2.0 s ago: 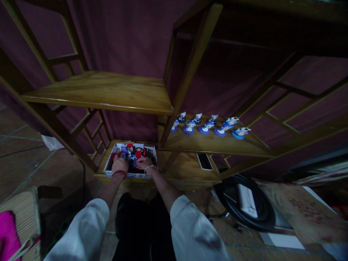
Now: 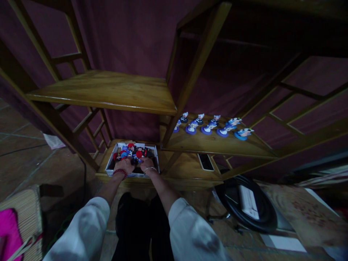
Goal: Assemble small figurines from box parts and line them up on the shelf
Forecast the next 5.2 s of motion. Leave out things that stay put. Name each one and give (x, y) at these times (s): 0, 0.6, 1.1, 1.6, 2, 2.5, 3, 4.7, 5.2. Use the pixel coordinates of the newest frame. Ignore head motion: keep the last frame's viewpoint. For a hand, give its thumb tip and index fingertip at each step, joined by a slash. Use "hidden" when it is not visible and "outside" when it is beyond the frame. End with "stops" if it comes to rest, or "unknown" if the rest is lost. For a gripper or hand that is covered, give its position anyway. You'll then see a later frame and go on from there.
small white and purple figurine: hidden hidden hidden hidden (139, 162) (139, 163) hidden (146, 161) (148, 162)
left hand: (134, 164)/(132, 161) (134, 165)/(132, 162) (134, 164)/(133, 162) (134, 164)/(133, 161) (133, 165)/(133, 161) (133, 165)/(134, 161) (135, 165)/(134, 162) (136, 168)/(138, 161) (139, 169)/(142, 162)

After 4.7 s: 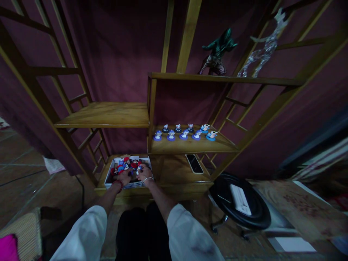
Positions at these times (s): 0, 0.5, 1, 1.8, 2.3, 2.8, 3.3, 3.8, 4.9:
small white and purple figurine: (140, 169) (141, 170) (141, 173) (152, 188) (161, 206) (164, 218) (167, 219) (172, 220) (165, 212)
round purple figurine base: hidden hidden hidden (144, 193) (154, 213) (157, 224) (159, 222) (163, 221) (158, 214)
left hand: (131, 177)/(133, 171) (133, 176)/(136, 170) (136, 179)/(136, 171) (145, 198)/(144, 184) (154, 219)/(153, 198) (156, 226)/(156, 210) (159, 226)/(158, 207) (162, 223)/(161, 208) (158, 222)/(155, 206)
right hand: (138, 171)/(138, 166) (141, 172)/(141, 167) (140, 173)/(141, 167) (154, 190)/(155, 180) (164, 211)/(165, 196) (168, 226)/(168, 208) (169, 228)/(170, 210) (173, 227)/(172, 213) (165, 221)/(165, 207)

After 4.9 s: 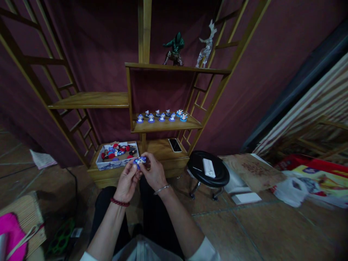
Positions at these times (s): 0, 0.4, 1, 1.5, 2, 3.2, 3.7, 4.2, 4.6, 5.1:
small white and purple figurine: (141, 159) (142, 160) (141, 161) (143, 159) (147, 157) (149, 155) (147, 157) (148, 164) (152, 170) (154, 173)
round purple figurine base: (137, 163) (136, 163) (137, 164) (139, 164) (143, 161) (145, 161) (143, 162) (145, 170) (150, 176) (153, 180)
left hand: (136, 166)/(136, 160) (138, 166)/(135, 158) (139, 166)/(138, 163) (139, 165)/(141, 163) (144, 164)/(143, 161) (144, 162)/(145, 158) (143, 164)/(144, 161) (143, 168)/(147, 169) (146, 174)/(152, 174) (150, 180)/(153, 178)
right hand: (141, 164)/(141, 157) (141, 164)/(142, 157) (142, 165)/(141, 158) (144, 164)/(140, 156) (146, 161)/(145, 154) (149, 158)/(146, 151) (147, 159)/(142, 156) (148, 165)/(142, 163) (152, 172)/(146, 168) (156, 175)/(148, 170)

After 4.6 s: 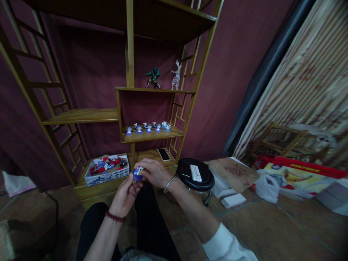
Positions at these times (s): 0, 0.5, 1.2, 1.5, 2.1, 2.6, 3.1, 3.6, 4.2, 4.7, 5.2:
small white and purple figurine: (139, 170) (141, 172) (145, 162) (144, 159) (143, 156) (144, 157) (145, 154) stops
round purple figurine base: (138, 176) (139, 178) (144, 170) (143, 166) (142, 162) (144, 163) (144, 160) (141, 160) stops
left hand: (134, 174)/(139, 174) (138, 178)/(140, 176) (142, 170)/(143, 168) (141, 167)/(143, 166) (140, 162)/(142, 161) (142, 163)/(144, 161) (141, 160)/(143, 159) (138, 161)/(141, 159) (138, 160)/(138, 159) (140, 162)/(139, 157) (140, 161)/(140, 156)
right hand: (139, 172)/(134, 169) (142, 173)/(135, 170) (145, 167)/(142, 160) (144, 164)/(141, 158) (143, 160)/(139, 152) (144, 161)/(141, 155) (145, 157)/(141, 150) (141, 157)/(137, 151) (140, 157)/(137, 151) (141, 158)/(140, 151) (143, 158)/(141, 147)

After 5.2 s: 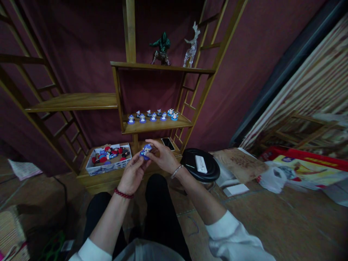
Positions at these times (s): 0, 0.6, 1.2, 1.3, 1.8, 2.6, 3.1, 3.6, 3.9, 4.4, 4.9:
small white and purple figurine: (147, 149) (146, 148) (145, 136) (144, 135) (139, 148) (133, 159) (134, 160) (139, 158) (142, 158) (141, 157) (138, 159)
round purple figurine base: (144, 155) (143, 154) (143, 140) (142, 139) (138, 154) (130, 163) (130, 165) (135, 163) (138, 163) (137, 162) (134, 164)
left hand: (144, 158)/(144, 152) (143, 156)/(142, 151) (143, 141)/(143, 137) (142, 141)/(142, 137) (138, 156)/(136, 150) (131, 168)/(130, 159) (130, 169)/(129, 163) (134, 166)/(133, 161) (137, 165)/(136, 162) (137, 164)/(135, 162) (134, 166)/(132, 161)
right hand: (147, 154)/(145, 141) (145, 153)/(144, 145) (143, 139)/(143, 135) (142, 139)/(142, 135) (138, 151)/(137, 148) (132, 163)/(131, 157) (133, 166)/(131, 158) (138, 162)/(135, 155) (142, 162)/(138, 155) (140, 161)/(137, 155) (138, 162)/(134, 156)

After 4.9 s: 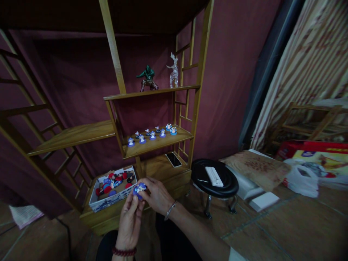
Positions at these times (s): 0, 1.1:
left hand: (138, 197)/(136, 191) (139, 202)/(138, 197)

